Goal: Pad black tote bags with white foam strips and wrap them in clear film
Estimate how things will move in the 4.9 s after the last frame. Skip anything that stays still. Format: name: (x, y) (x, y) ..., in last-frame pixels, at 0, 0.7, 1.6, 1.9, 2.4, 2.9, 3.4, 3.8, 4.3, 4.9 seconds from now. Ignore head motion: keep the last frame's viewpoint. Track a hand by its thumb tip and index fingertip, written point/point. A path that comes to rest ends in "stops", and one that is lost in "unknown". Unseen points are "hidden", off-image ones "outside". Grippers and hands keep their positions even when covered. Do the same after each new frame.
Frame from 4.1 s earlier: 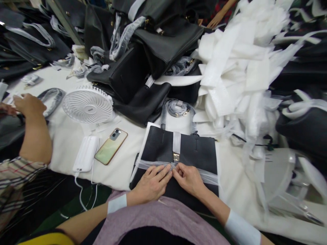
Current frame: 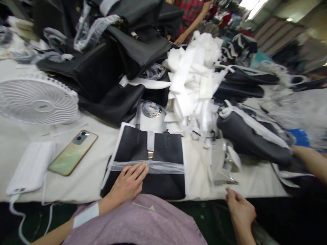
piece of clear tape: (226, 189) (154, 172) (140, 168) (143, 166) (146, 164) (144, 165) stops
right hand: (230, 191)/(229, 196) (156, 172)/(156, 178) (138, 170)/(140, 177) (142, 166)/(142, 172) (147, 165)/(144, 164) (150, 167)/(141, 169) (150, 166)/(144, 173) (149, 165)/(146, 171) (148, 165)/(151, 169) (148, 165)/(141, 168)

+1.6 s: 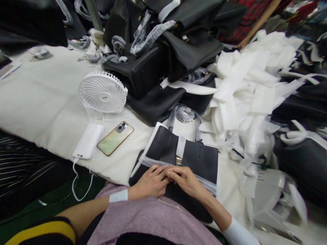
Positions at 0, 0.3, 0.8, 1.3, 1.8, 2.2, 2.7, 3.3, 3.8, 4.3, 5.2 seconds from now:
piece of clear tape: (169, 172) (170, 171) (172, 170) (170, 170) (169, 170) (169, 169) (169, 169) (169, 168) (169, 169) (169, 169) (167, 162)
right hand: (167, 174)/(167, 182) (169, 170)/(167, 176) (175, 172)/(169, 169) (176, 174)/(167, 173) (176, 173)/(169, 178) (176, 173)/(171, 177) (174, 171)/(177, 177) (174, 171)/(166, 171) (175, 173)/(166, 172) (177, 173)/(170, 175) (177, 167)/(176, 174)

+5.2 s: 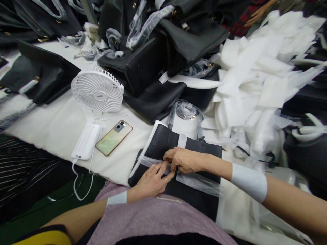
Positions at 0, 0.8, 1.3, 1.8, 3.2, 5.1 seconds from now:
clear film strip: (177, 175) (155, 171) stops
piece of clear tape: (167, 162) (241, 203) outside (257, 219) outside hidden
left hand: (164, 180)/(175, 171) (198, 194)/(201, 184) outside (259, 205)/(241, 204) outside unknown
right hand: (177, 166)/(176, 174) (264, 231)/(252, 200) outside/(261, 242) outside outside outside

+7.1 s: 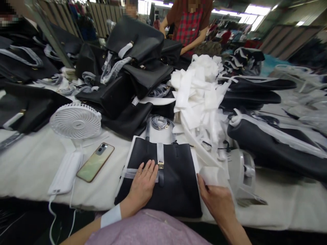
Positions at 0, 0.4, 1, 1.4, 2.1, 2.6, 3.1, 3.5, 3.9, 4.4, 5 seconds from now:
black tote bag with gold clasp: (162, 174) (162, 174) (162, 174) (162, 174) (162, 174) (162, 174) (163, 160) (164, 163) (163, 174) (161, 172) (161, 172)
clear film strip: (141, 174) (142, 175) (160, 176) (159, 177) (159, 174) (148, 173) (148, 172) (142, 175) (144, 176) (145, 173) (150, 169)
left hand: (153, 177)/(158, 165) (155, 179)/(160, 167) (155, 179)/(158, 166) (149, 180)/(157, 174) (147, 180)/(157, 168) (118, 184)/(115, 177) (130, 177)/(124, 171) (121, 173)/(124, 173) (123, 175)/(125, 174) (127, 176)/(129, 174) (133, 173)/(135, 174)
right hand: (203, 180)/(199, 177) (185, 170)/(193, 178) (161, 175)/(165, 180) (162, 184)/(163, 183) (161, 181)/(164, 182) (164, 177)/(166, 181) (129, 164)/(125, 160) (126, 164)/(123, 162) (187, 164)/(187, 150) (195, 177)/(210, 169) (178, 174)/(180, 179)

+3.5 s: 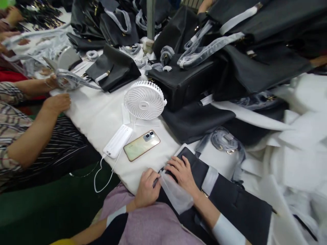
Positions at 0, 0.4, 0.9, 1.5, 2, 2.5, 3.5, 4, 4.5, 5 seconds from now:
black tote bag with gold clasp: (209, 201) (203, 214) stops
clear film strip: (176, 194) (178, 196) (185, 201) (192, 200) (194, 209) (195, 213) stops
left hand: (158, 177)/(160, 179) (159, 180)/(160, 181) (163, 186)/(165, 184) (171, 189)/(171, 190) (176, 198)/(178, 203) (183, 208)/(182, 209) (187, 217)/(191, 214) (187, 213)/(192, 212) (186, 213)/(193, 214) (188, 218)/(195, 215)
right hand: (166, 172)/(163, 167) outside outside (236, 244)/outside (207, 227)/(201, 230) (197, 230)/(195, 212) (199, 215)/(197, 215) (203, 212)/(202, 209) (204, 210)/(203, 212) (200, 210)/(203, 213)

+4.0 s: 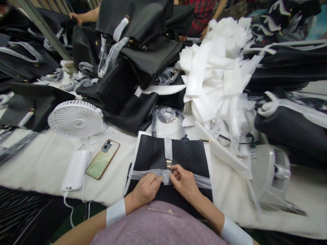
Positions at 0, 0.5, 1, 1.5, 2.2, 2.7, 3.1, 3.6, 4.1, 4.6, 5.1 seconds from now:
piece of clear tape: hidden hidden hidden hidden hidden hidden hidden hidden (305, 214) (300, 225) (295, 231)
left hand: (159, 182)/(163, 179) (159, 182)/(164, 179) (161, 184)/(167, 179) (164, 191)/(167, 176) (163, 192)/(169, 178) (163, 192)/(169, 179) (162, 192)/(169, 182) (166, 196)/(169, 182) (166, 197)/(169, 183) (164, 195)/(169, 182) (165, 193)/(169, 180)
right hand: (170, 172)/(170, 171) (170, 171)/(171, 172) (168, 172)/(170, 173) (168, 172)/(169, 171) (180, 167)/(180, 159) (295, 212)/(295, 206) outside (296, 193)/(286, 196) (314, 207)/(309, 207) (309, 241)/(302, 239) (296, 228)/(293, 232)

